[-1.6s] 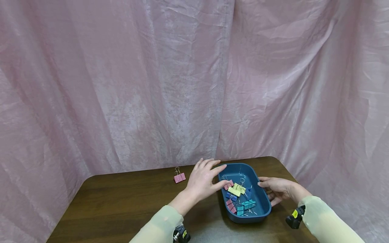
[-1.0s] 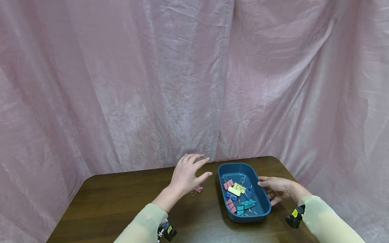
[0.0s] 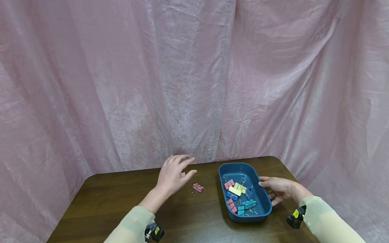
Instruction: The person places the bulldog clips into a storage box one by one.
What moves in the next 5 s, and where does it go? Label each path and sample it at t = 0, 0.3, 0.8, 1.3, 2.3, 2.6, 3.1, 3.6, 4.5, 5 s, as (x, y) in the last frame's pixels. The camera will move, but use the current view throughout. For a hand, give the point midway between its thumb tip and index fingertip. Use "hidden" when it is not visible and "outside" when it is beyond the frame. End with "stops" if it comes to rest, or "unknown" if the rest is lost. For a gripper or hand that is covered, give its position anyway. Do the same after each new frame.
left hand: (193, 164) (191, 165) (187, 167) (183, 170) (182, 179) (182, 181) (184, 185) (188, 186) (192, 186) (192, 186)

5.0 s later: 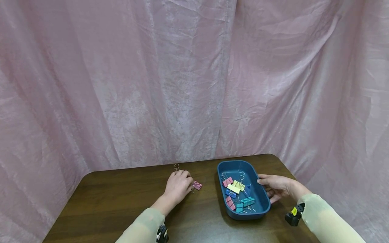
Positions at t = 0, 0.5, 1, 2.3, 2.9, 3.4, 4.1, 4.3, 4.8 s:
pink bulldog clip: (198, 186) (196, 186) (196, 186) (192, 187) (192, 181) (191, 178) (193, 173) (195, 172) (200, 169)
left hand: (191, 184) (190, 184) (189, 184) (188, 179) (188, 176) (187, 172) (189, 168) (190, 166) (195, 163)

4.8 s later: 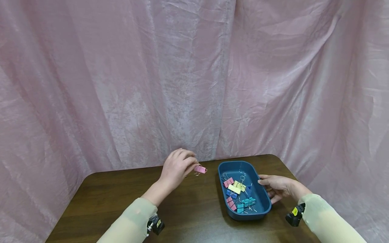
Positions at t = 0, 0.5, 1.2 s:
pink bulldog clip: (201, 169) (208, 168) (221, 168)
left hand: (195, 164) (204, 162) (216, 162)

